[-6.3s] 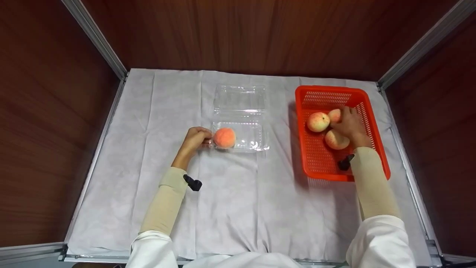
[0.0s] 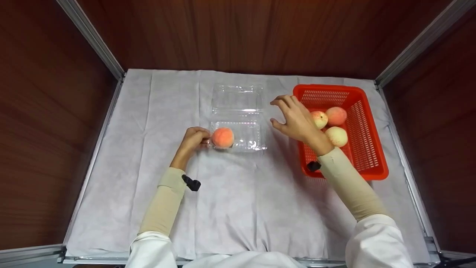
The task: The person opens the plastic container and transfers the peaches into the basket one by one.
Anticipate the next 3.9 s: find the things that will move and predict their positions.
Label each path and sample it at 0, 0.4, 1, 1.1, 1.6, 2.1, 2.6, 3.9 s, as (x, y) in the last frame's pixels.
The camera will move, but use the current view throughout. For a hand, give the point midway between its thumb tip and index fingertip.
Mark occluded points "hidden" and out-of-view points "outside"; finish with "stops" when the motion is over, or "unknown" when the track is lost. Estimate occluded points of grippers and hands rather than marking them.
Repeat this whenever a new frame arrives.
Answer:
right hand: (275, 109) (269, 111) (258, 115) (256, 116) (248, 119) (242, 122) (237, 126) (225, 131)

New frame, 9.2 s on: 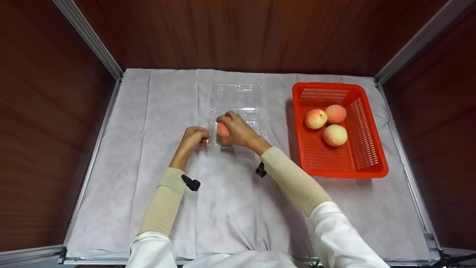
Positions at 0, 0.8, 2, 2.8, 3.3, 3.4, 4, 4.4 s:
orange-pink peach: (225, 130) (230, 124) (238, 119) (248, 116) (257, 113) (258, 112) (267, 107) (272, 105)
right hand: (223, 129) (228, 124) (237, 119) (247, 115) (255, 112) (257, 111) (265, 106) (270, 103)

